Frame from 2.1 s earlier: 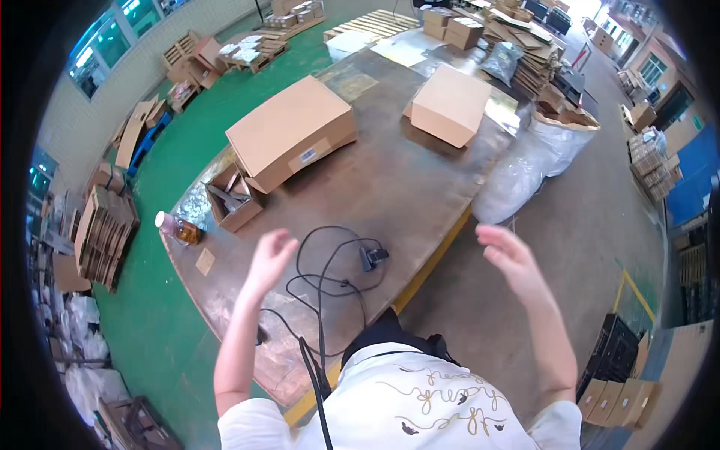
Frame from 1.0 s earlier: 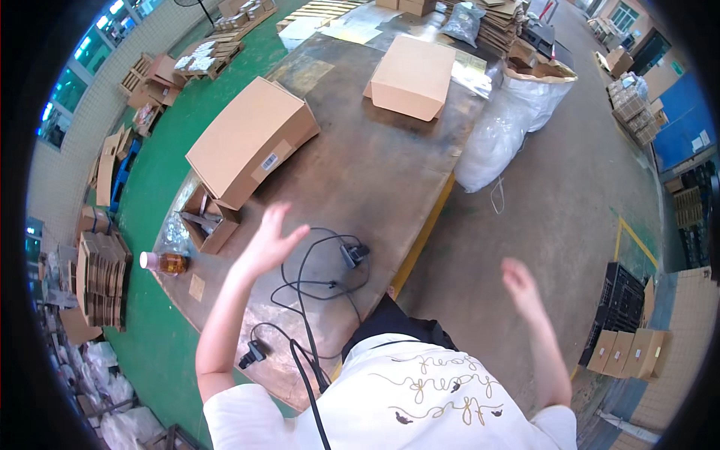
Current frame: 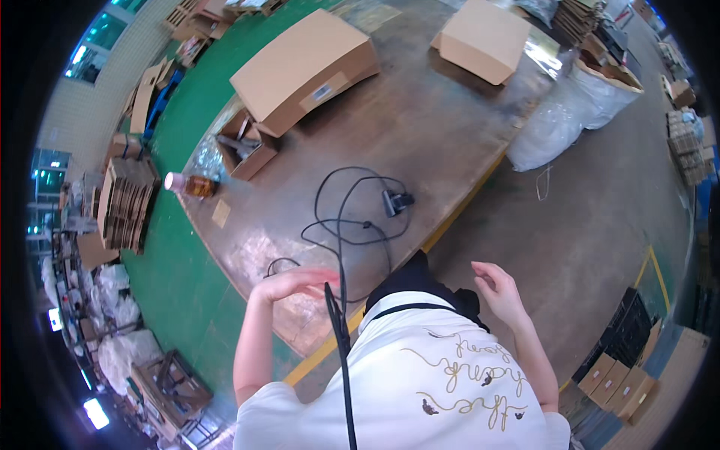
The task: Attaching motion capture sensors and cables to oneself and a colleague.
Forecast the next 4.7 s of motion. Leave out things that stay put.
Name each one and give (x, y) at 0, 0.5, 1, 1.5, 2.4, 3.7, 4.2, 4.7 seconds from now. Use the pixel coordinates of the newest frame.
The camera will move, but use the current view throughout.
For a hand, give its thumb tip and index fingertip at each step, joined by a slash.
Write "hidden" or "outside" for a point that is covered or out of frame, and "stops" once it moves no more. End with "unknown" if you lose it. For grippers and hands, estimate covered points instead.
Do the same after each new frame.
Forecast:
black cable: (341, 225) (342, 259) (345, 245) (346, 256) (330, 256) (355, 256) (371, 238) (338, 210)
left hand: (322, 276)/(334, 272) (327, 310)/(347, 296) (316, 309)/(326, 291) (281, 335)/(305, 310) (309, 348)/(326, 316) (365, 208)/(369, 196) (410, 228)/(409, 220) (429, 191)/(433, 184)
right hand: (479, 279)/(477, 264) (364, 306)/(357, 285) (341, 255)/(324, 231) (333, 278)/(339, 259) (322, 263)/(320, 251) (376, 260)/(361, 280) (367, 263)/(354, 279) (352, 265)/(335, 279)

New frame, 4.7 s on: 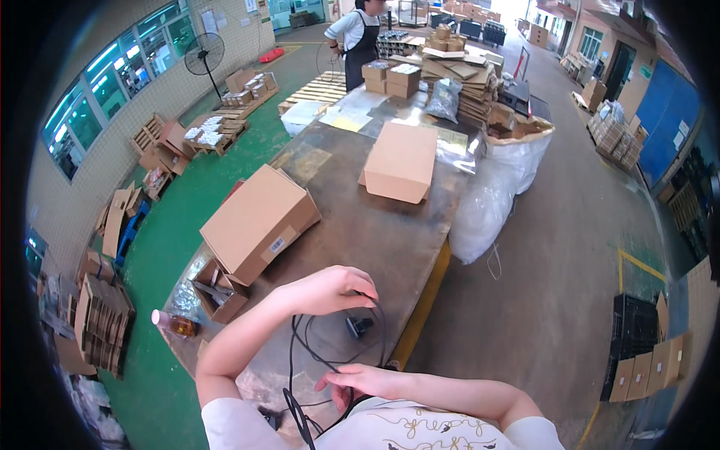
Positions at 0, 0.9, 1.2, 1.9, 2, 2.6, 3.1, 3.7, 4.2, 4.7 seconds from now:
black wrist sensor with strap: (271, 417) (317, 346) (323, 341) (360, 327) (368, 328) (420, 333) (406, 339) (395, 352) (401, 347) (368, 338)
black cable: (309, 337) (266, 243) (329, 233) (302, 355) (339, 339) (333, 378) (366, 395) (345, 414) (297, 358) (285, 405)
left hand: (370, 309)/(373, 303) (137, 180)/(160, 161) (198, 182)/(251, 158) (175, 304)/(219, 277) (272, 356)/(305, 334) (273, 386)/(278, 368) (358, 410)/(363, 382) (299, 440)/(315, 436) outside unknown
right hand: (328, 375)/(318, 389) (351, 352)/(341, 354) (332, 353)/(317, 349) (404, 328)/(399, 327) (408, 329)/(397, 326) (410, 342)/(409, 345) (392, 359)/(387, 363) (382, 368)/(368, 361) (382, 364)/(374, 355) (381, 363)/(381, 360)

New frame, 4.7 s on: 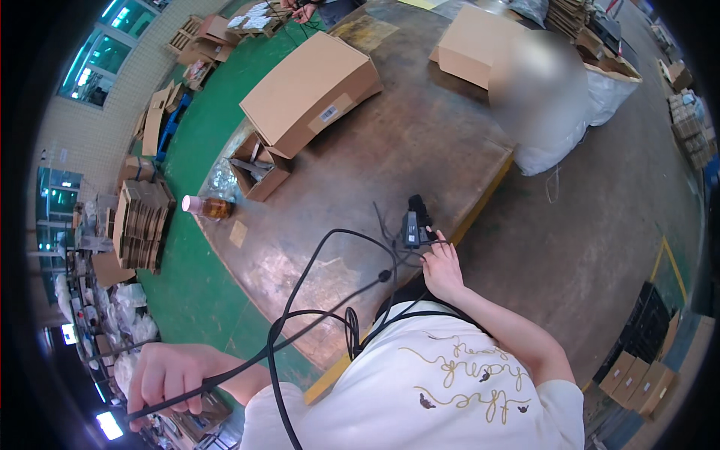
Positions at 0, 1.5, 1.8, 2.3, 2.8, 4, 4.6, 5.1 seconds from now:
black wrist sensor with strap: (414, 231) (364, 268) (365, 213) (420, 198) (381, 262) (280, 301) (271, 344) (296, 316)
black cable: (309, 309) (277, 324) (283, 306) (280, 320) (310, 297) (353, 272) (388, 283) (392, 279)
right hand: (424, 264)/(424, 260) (383, 290)/(362, 279) (377, 273)/(371, 229) (421, 243)/(416, 205) (400, 278)/(383, 259) (418, 249)/(405, 232) (397, 210)/(380, 186) (392, 236)/(380, 214)

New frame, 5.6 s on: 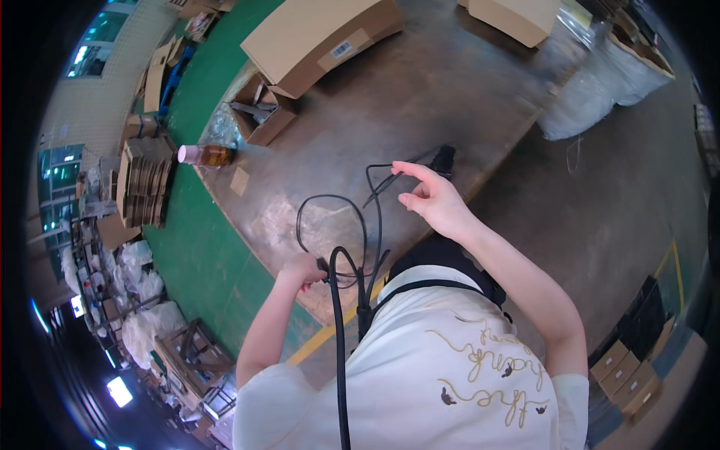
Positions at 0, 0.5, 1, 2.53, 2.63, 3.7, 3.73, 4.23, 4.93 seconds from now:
black wrist sensor with strap: (443, 161) (443, 161) (443, 161) (443, 161) (443, 161) (436, 174) (434, 172) (530, 215) (553, 317)
black wrist sensor with strap: (322, 270) (363, 287) hidden hidden hidden hidden hidden hidden hidden
black cable: (371, 208) (434, 172) (446, 205) (536, 259) (558, 263) (595, 293) (593, 292) (554, 293) (574, 335)
left hand: (328, 276)/(313, 282) (310, 266)/(364, 214) (159, 126)/(168, 89) (596, 210)/(598, 208) (570, 197)/(572, 194) (442, 170)/(460, 181) (438, 168)/(456, 180) (551, 218)/(537, 228) (573, 310)/(562, 297)
right hand: (403, 200)/(397, 168) (474, 179)/(468, 132) (495, 250)/(484, 205) (562, 282)/(548, 242) (581, 291)/(574, 244) (611, 329)/(609, 269) (613, 326)/(612, 268) (582, 346)/(591, 326) (536, 332)/(545, 336)

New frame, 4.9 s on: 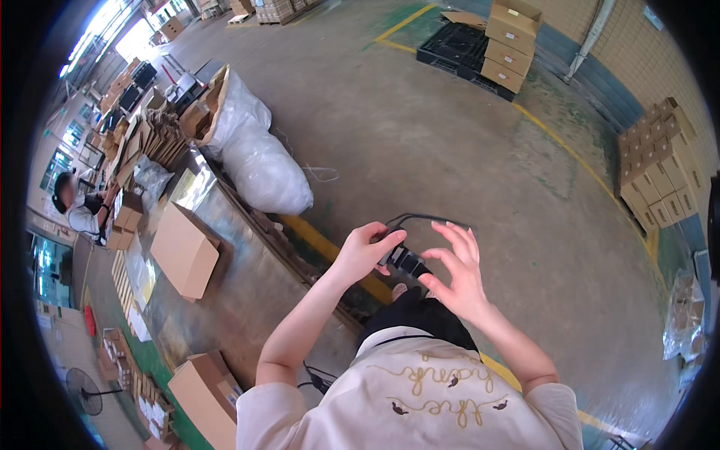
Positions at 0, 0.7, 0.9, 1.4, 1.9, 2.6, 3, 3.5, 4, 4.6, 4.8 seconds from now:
black wrist sensor with strap: (405, 261) (416, 240) (430, 244) (440, 250) (409, 228) (484, 138) (408, 142) (399, 122) (428, 107) (466, 121) (477, 140)
black cable: (428, 217) (404, 206) (397, 202) (381, 195) (446, 278) (389, 260) (415, 235) (421, 194) (430, 218) (432, 243) (438, 255)
left hand: (401, 232)/(397, 241) (376, 220)/(395, 240) (393, 229)/(406, 239) (408, 253)/(417, 246) (388, 246)/(386, 233) (323, 356)/(325, 371) (341, 437)/(346, 442) (316, 438)/(320, 444) (394, 221)/(387, 184) (438, 148)/(456, 158) (444, 170)/(463, 183)
right hand: (423, 276)/(430, 259) (453, 254)/(441, 259) (468, 260)/(452, 258) (478, 255)/(462, 249) (412, 211)/(402, 217) (519, 127)/(509, 112) (480, 124)/(445, 103) (450, 115)/(405, 94) (456, 97)/(438, 79) (516, 150)/(519, 130) (468, 145)/(476, 137)

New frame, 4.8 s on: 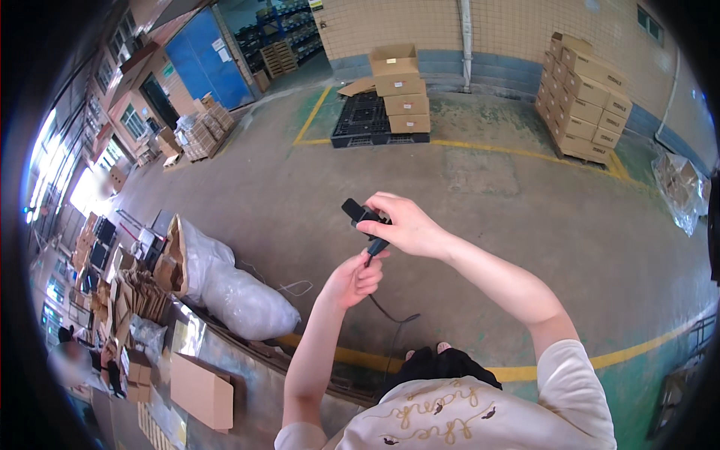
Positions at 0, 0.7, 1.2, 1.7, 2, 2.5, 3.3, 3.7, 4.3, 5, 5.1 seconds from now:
black wrist sensor with strap: (367, 222) (346, 236) (322, 254) (315, 282) (331, 291) (370, 324) (376, 359) (382, 362) (367, 354) (356, 354) (355, 355)
black cable: (394, 318) (364, 305) hidden hidden hidden hidden hidden hidden hidden hidden hidden
left hand: (366, 251)/(386, 253) (342, 241)/(347, 212) (313, 249)/(297, 194) (245, 248)/(267, 169) (349, 181)/(340, 167) (424, 281)/(428, 271) (425, 337)/(431, 322) (426, 345)/(433, 330) (425, 341)/(428, 331) (408, 314)/(414, 299) (402, 307)/(408, 292)
right hand: (363, 228)/(371, 216) (356, 254)/(355, 242) (346, 276)/(338, 264) (342, 309)/(333, 300) (363, 309)/(352, 302) (373, 275)/(371, 268) (374, 336)/(368, 335) (371, 342)/(366, 344) (363, 334)/(363, 329) (358, 339)/(352, 333) (358, 342)/(351, 336)

